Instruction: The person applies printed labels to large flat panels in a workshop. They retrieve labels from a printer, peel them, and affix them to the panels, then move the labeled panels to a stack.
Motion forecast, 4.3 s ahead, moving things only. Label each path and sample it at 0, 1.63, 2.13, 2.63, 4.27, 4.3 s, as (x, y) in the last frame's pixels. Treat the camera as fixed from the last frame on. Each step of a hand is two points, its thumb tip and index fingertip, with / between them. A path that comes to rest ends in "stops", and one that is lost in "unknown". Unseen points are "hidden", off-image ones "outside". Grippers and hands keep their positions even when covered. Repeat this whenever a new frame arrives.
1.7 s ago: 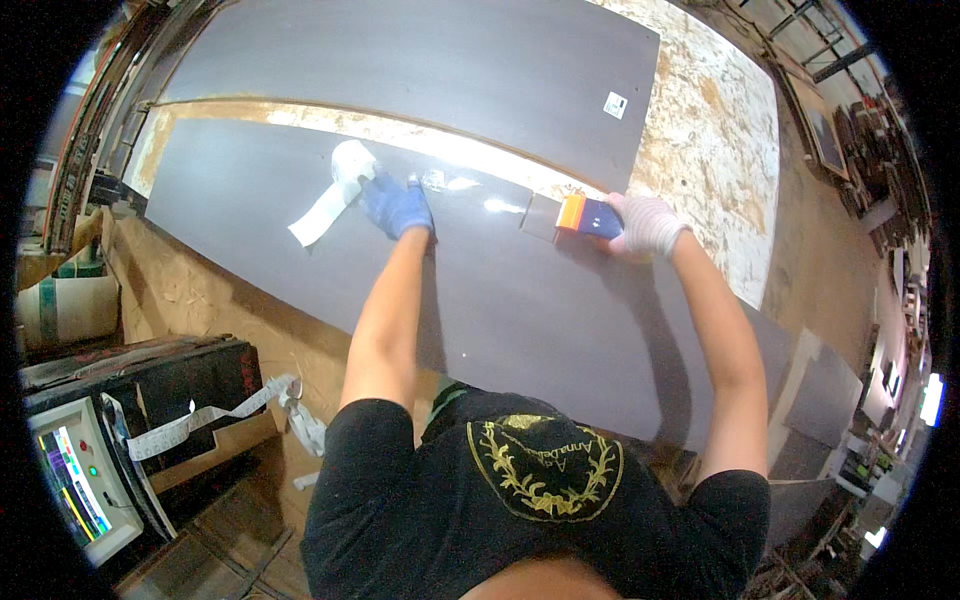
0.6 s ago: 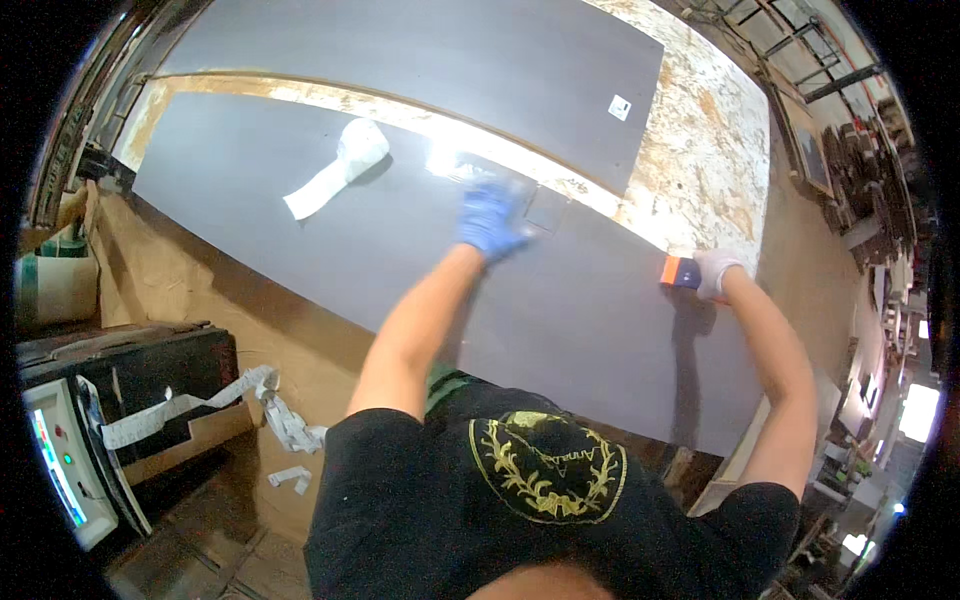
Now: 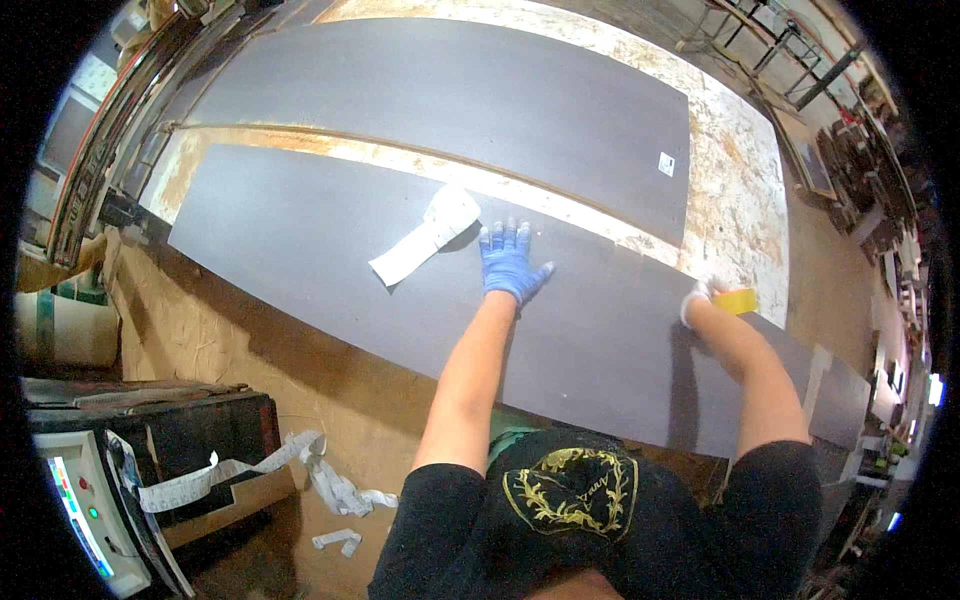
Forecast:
white strip of printed labels: (430, 234) (269, 551) (265, 559) (267, 555) (275, 565) (274, 565)
left hand: (550, 266)/(525, 222) (281, 561)/(285, 555) (279, 558)/(281, 557) (280, 561)/(284, 560) stops

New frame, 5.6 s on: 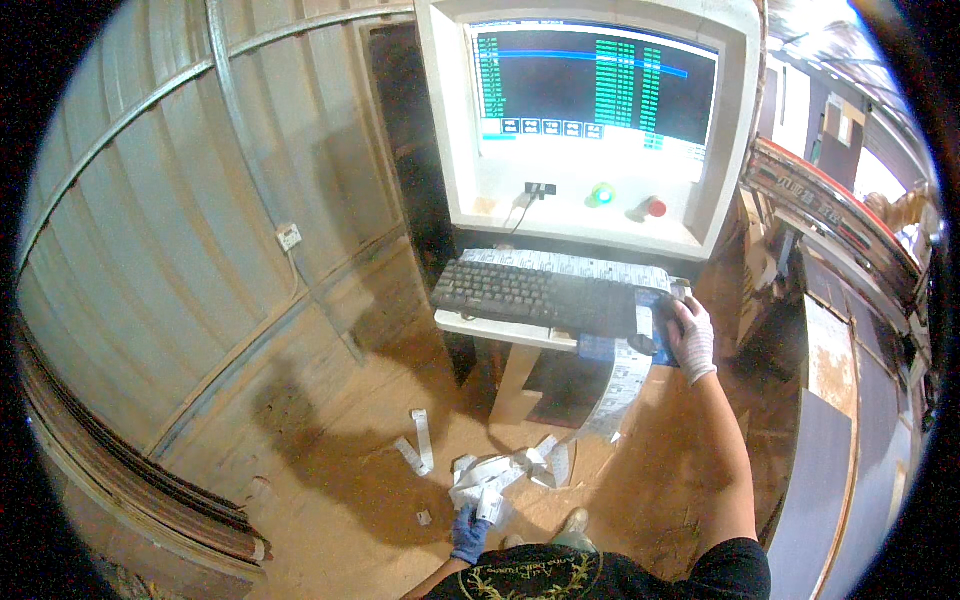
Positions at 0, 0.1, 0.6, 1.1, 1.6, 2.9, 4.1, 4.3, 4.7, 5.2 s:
white strip of printed labels: (489, 504) (489, 505) (484, 506) (488, 505) (524, 495) (668, 480) (502, 557) (463, 592) outside (464, 593)
long narrow gray panel: (818, 472) (818, 472) (818, 472) (818, 472) (818, 472) outside outside outside hidden hidden
left hand: (484, 513)/(482, 505) (484, 514)/(480, 505) (479, 515)/(476, 505) (483, 513)/(483, 507) (519, 501)/(516, 494) (693, 455)/(687, 473) (544, 569)/(524, 579) (513, 599)/outside outside outside
right hand: (677, 324)/(677, 304) (677, 323)/(678, 304) (680, 324)/(680, 304) (681, 324)/(679, 306) (686, 328)/(686, 306) outside outside outside outside outside

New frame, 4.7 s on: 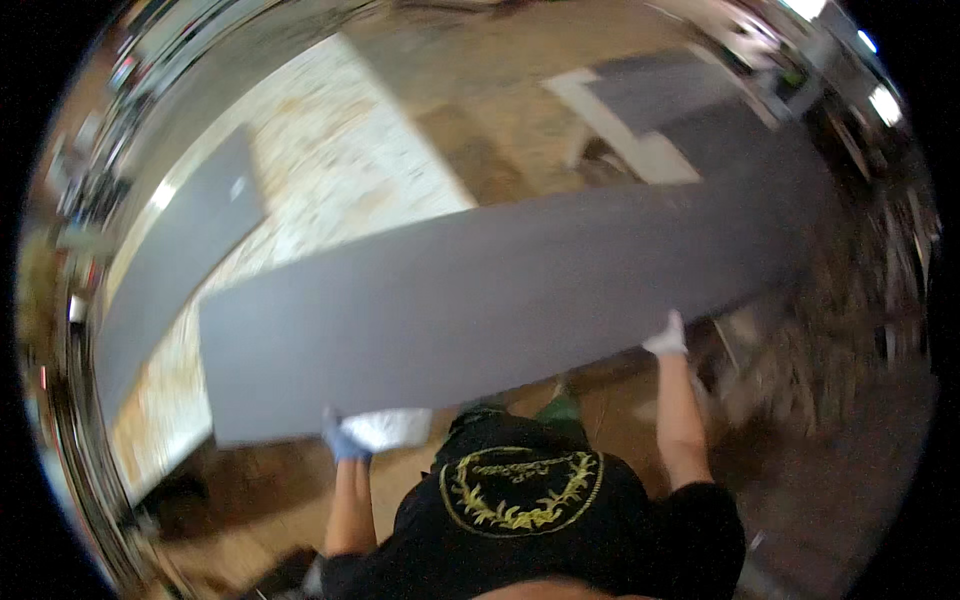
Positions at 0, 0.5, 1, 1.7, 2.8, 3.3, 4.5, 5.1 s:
white strip of printed labels: (386, 429) (376, 477) (457, 390) (543, 319) (256, 445) (257, 444) (352, 467) (442, 384)
long narrow gray panel: (518, 292) (538, 235) (659, 192) (721, 165) hidden hidden hidden hidden
long wide gray panel with label: (173, 262) (173, 262) (173, 262) (173, 262) (158, 325) (171, 322) (205, 406) (286, 357)
left hand: (331, 409)/(353, 404) (300, 436)/(291, 425) (435, 359)/(450, 360) (486, 297)/(488, 291) (253, 436)/(253, 455) (252, 433)/(253, 445) (337, 459)/(347, 452) (413, 381)/(420, 374)
right hand: (674, 309)/(650, 310) (565, 286)/(558, 313) (670, 252)/(654, 263) (661, 222)/(660, 220) (191, 213)/(193, 188) (199, 194)/(200, 172) (310, 252)/(291, 230) (523, 325)/(514, 323)

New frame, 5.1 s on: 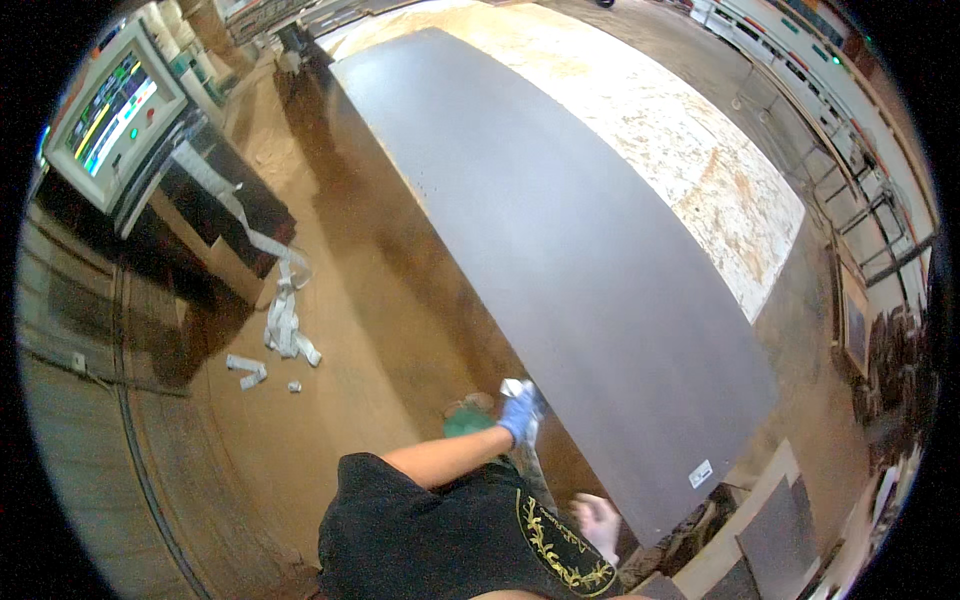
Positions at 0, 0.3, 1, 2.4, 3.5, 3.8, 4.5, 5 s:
white strip of printed labels: (523, 412) (448, 341) hidden (525, 481) (489, 402) (479, 378) (529, 565) (483, 442)
long wide gray panel with label: (562, 240) (594, 222) (663, 458) (670, 599) (665, 540) outside outside outside
left hand: (529, 381)/(536, 389) (432, 266)/(436, 267) (511, 278)/(508, 284) (559, 412)/(557, 421) (537, 304)/(538, 319) (547, 387)/(546, 397) (565, 545)/(554, 547) (508, 405)/(510, 401)
right hand: (580, 507)/(583, 497) (570, 381)/(555, 375) (583, 559)/(575, 548) outside outside outside outside (507, 484)/(537, 460)

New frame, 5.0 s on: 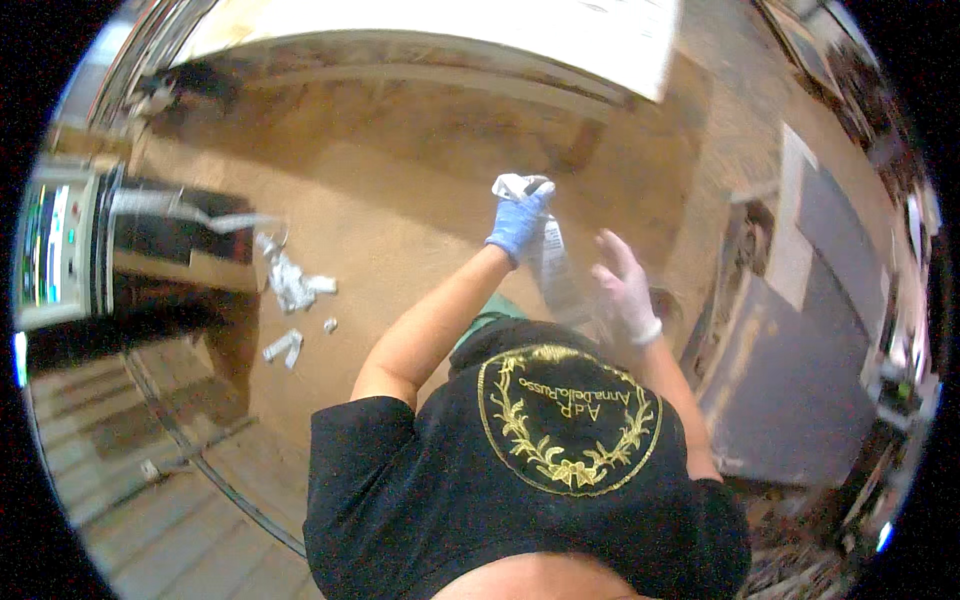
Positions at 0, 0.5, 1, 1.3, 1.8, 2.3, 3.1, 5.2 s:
white strip of printed labels: (546, 240) (333, 150) (263, 68) (203, 103) (168, 104) (159, 84) (145, 72) (156, 56)
small white printed label: hidden hidden hidden hidden hidden hidden (143, 72) (165, 47)
left hand: (551, 188)/(549, 185) (303, 155)/(296, 150) (261, 78)/(270, 77) (199, 98)/(200, 99) (157, 115)/(160, 115) (146, 95)/(145, 96) (147, 73)/(148, 72) (156, 58)/(157, 57)
right hand: (595, 268)/(608, 233) (354, 127)/(357, 133) (255, 51)/(257, 51) (190, 74)/(191, 73) (183, 80)/(184, 83) (191, 40)/(192, 42) (144, 65)/(144, 66) (155, 52)/(158, 52)

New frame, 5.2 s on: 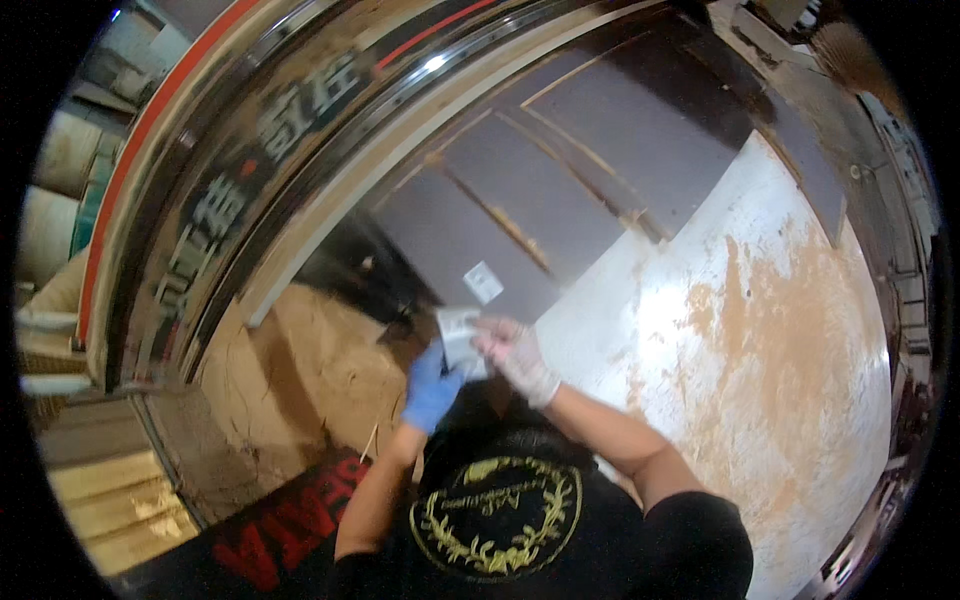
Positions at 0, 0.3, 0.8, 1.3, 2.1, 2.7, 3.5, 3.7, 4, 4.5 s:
white strip of printed labels: (461, 340) (480, 352) (466, 320) (457, 308) (501, 284) (514, 274) (430, 328) (449, 346) (459, 334) (468, 321)
small white printed label: (458, 322) (481, 330) (554, 225) (560, 231) stops
small white printed label: hidden hidden hidden hidden (534, 335) (552, 314) (679, 162) (686, 160) (684, 158) (752, 266)
small rectangular gray panel: (645, 127) (645, 127) (645, 127) (645, 127) (645, 127) (645, 127) (645, 127) (645, 127) (641, 121) (720, 220)
left hand: (469, 364)/(461, 339) (481, 375)/(477, 358) (451, 299)/(451, 288) (429, 258)/(432, 251) (489, 257)/(482, 246) (482, 257)/(475, 247) (410, 321)/(406, 317) (418, 332)/(420, 329) (458, 330)/(455, 324) (447, 312)/(443, 308)
right hand: (475, 342)/(470, 323) (506, 338)/(500, 334) (543, 260)/(548, 226) (501, 303)/(487, 280) (542, 325)/(529, 291) (575, 296)/(578, 294) (695, 156)/(708, 148) (659, 178)/(667, 160) (687, 204)/(689, 205) (738, 327)/(734, 323)

